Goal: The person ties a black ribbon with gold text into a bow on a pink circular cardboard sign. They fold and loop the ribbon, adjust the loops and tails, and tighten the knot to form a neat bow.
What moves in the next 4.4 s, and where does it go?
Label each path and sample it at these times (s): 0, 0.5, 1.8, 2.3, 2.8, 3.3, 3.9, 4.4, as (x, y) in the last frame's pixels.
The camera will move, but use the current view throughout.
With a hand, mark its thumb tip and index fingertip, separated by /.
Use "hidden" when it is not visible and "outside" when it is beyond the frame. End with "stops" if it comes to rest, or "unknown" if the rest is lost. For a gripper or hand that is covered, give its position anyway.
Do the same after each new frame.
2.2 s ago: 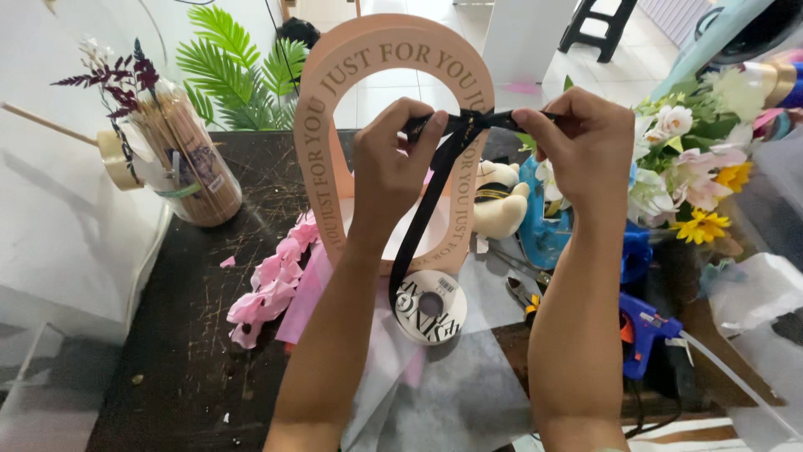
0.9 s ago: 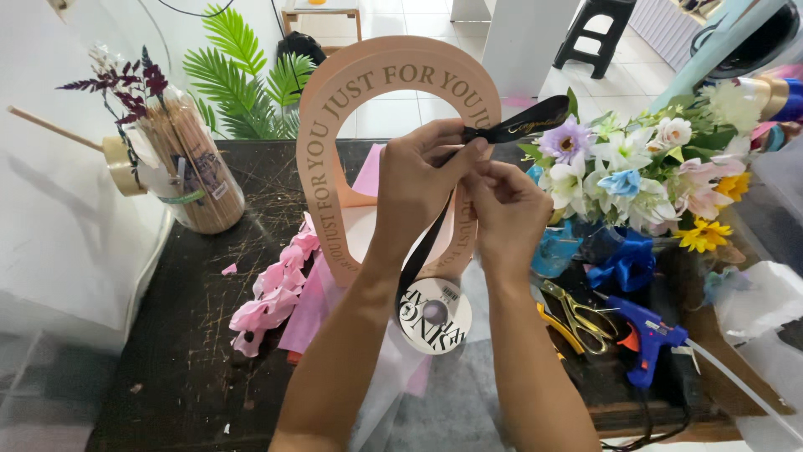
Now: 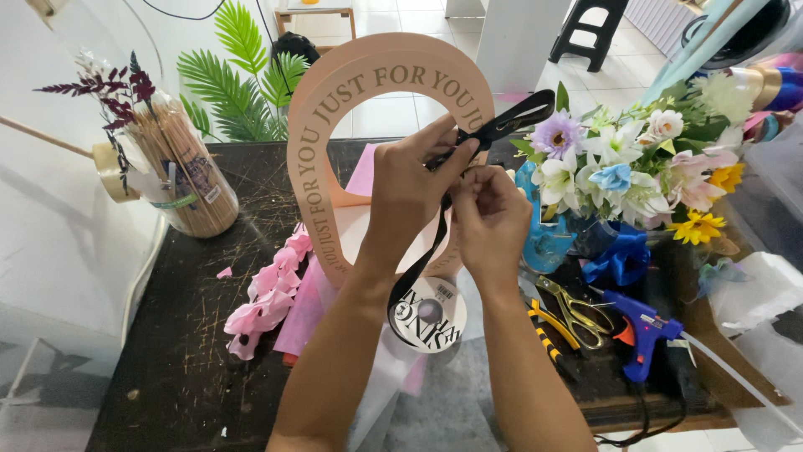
black ribbon with gold text: (474, 141) (467, 150) (465, 146) (467, 149) (459, 139) (458, 133) (467, 130) (471, 127)
pink cardboard "JUST FOR YOU" sign: (386, 163) (383, 161) (375, 167) (378, 171) (378, 153) (372, 155) (387, 149) (390, 147)
left hand: (475, 143)/(466, 110) (472, 160)/(460, 120) (461, 148)/(448, 128) (462, 147)/(453, 120) (466, 182)/(448, 136) (462, 129)/(446, 114) (451, 147)/(437, 118) (452, 123)/(434, 118)
right hand: (461, 179)/(461, 185) (481, 177)/(486, 170) (476, 183)/(485, 187) (484, 203)/(493, 201) (486, 184)/(490, 184) (493, 176)/(482, 190) (496, 158)/(519, 133) (508, 105)/(509, 89)

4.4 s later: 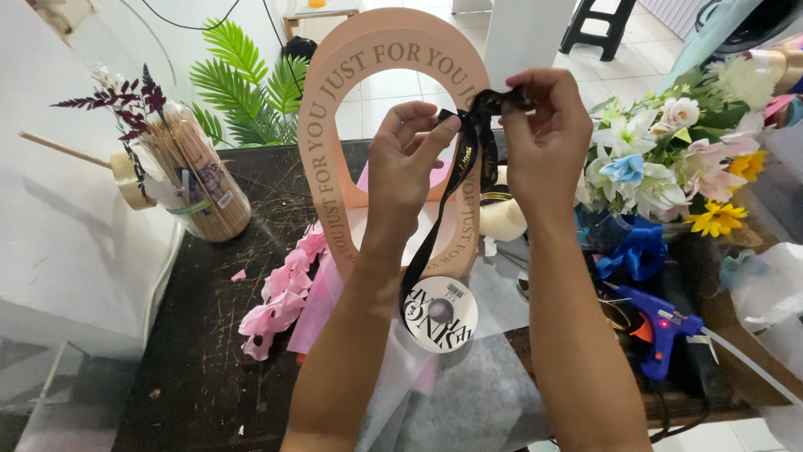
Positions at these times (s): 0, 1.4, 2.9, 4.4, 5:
black ribbon with gold text: (474, 126) (455, 126) (452, 139) (470, 132) (478, 132)
left hand: (455, 122)/(437, 118) (430, 116)/(413, 129) (421, 117)/(443, 114) (435, 139)/(464, 108) (470, 153)/(466, 170)
right hand: (511, 102)/(511, 86) (496, 121)/(513, 148) (452, 126)/(463, 115) (514, 116)/(536, 105) (513, 113)/(537, 104)

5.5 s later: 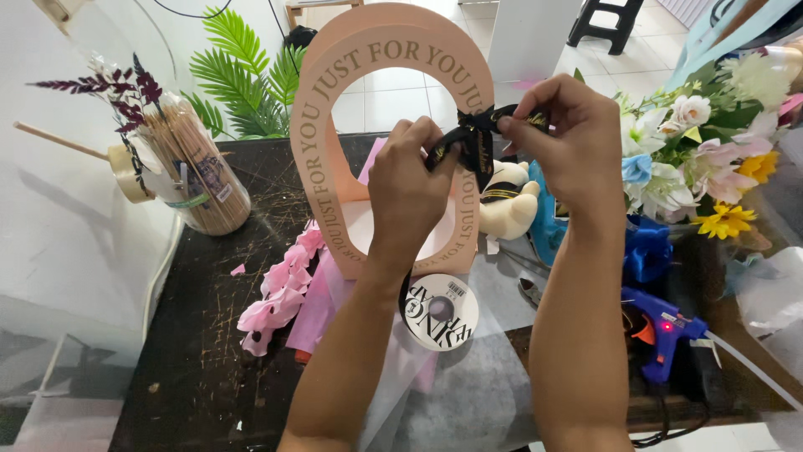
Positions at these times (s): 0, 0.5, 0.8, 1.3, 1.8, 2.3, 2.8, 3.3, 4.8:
black ribbon with gold text: (474, 131) (476, 126) (470, 128) (480, 125) (473, 125) (456, 123) (472, 129) (473, 123) (476, 133)
left hand: (454, 148)/(437, 157) (495, 163)/(491, 160) (439, 108)/(459, 139) (469, 128)/(455, 120) (458, 121)/(442, 129) (429, 115)/(421, 128) (378, 90)/(410, 92) (431, 126)/(423, 132) (486, 168)/(459, 111)
right hand: (499, 123)/(517, 116) (480, 127)/(474, 107) (475, 125)/(476, 113) (506, 117)/(517, 119) (509, 112)/(523, 113) (497, 109)/(523, 113) (512, 126)/(527, 94) (528, 107)/(536, 113) (512, 174)/(522, 162)

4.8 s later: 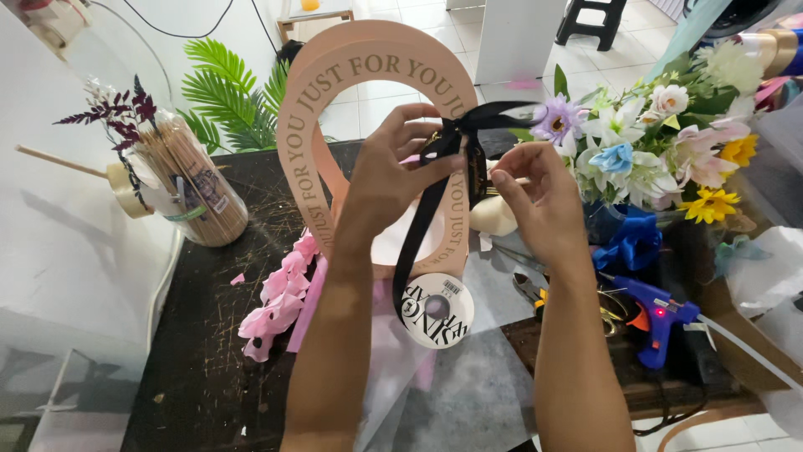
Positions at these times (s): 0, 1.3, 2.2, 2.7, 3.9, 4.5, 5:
pink cardboard "JUST FOR YOU" sign: (379, 156) (383, 145) (387, 141) (385, 143) (385, 143) (382, 141) (384, 152)
left hand: (468, 166)/(439, 113) (465, 147)/(439, 109) (407, 109)/(442, 123) (397, 102)/(438, 129) (457, 127)/(415, 94) (389, 103)/(431, 100) (452, 137)/(445, 119)
right hand: (495, 170)/(504, 159) (466, 122)/(464, 105) (524, 103)/(538, 100) (492, 134)/(517, 159) (480, 142)/(507, 130) (463, 174)/(475, 174) (449, 189)/(447, 187)

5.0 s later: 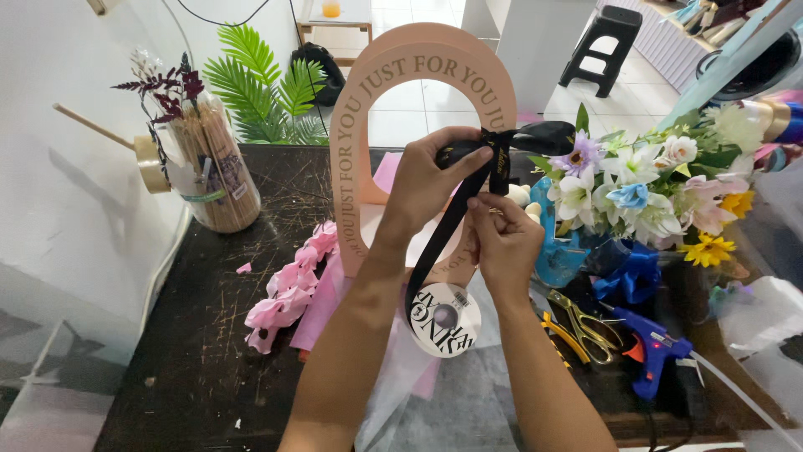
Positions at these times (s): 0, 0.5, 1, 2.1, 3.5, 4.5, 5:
pink cardboard "JUST FOR YOU" sign: (419, 158) (408, 159) (404, 154) (414, 151) (417, 148) (408, 154) (417, 146)
left hand: (492, 153)/(483, 135) (485, 149)/(477, 137) (482, 149)/(474, 134) (476, 150)/(463, 149) (478, 164)/(455, 135) (443, 117)/(474, 157) (469, 167)/(471, 148)
right hand: (476, 202)/(473, 200) (472, 209)/(473, 213) (537, 186)/(524, 195) (538, 167)/(539, 168) (528, 139)/(538, 135) (546, 142)/(538, 179) (574, 132)/(546, 149)

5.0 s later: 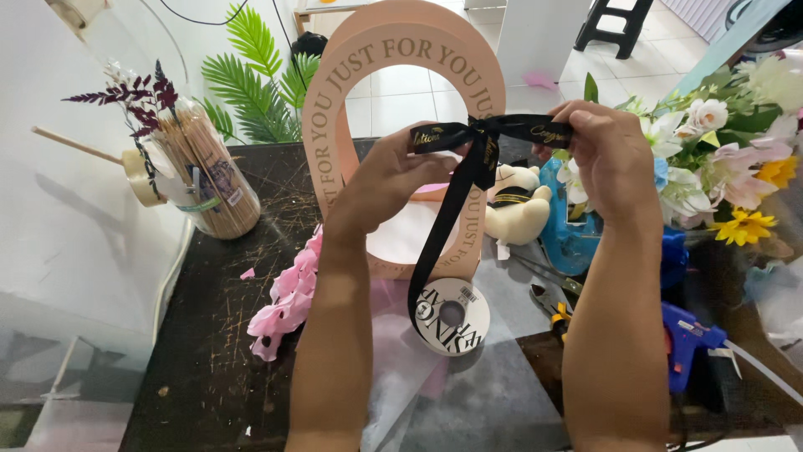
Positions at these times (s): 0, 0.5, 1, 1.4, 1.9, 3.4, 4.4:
pink cardboard "JUST FOR YOU" sign: (404, 143) (400, 146) (402, 151) (403, 152) stops
left hand: (461, 162)/(464, 140) (442, 121)/(442, 106) (493, 146)/(478, 117) (492, 138)/(484, 123) (491, 141)/(482, 126) (411, 131)/(439, 124) (463, 252)/(456, 253)
right hand: (579, 112)/(549, 133) (592, 85)/(608, 78) (473, 167)/(474, 169) (483, 187)/(481, 197) (489, 181)/(492, 175) (541, 113)/(546, 140) (492, 235)/(490, 236)

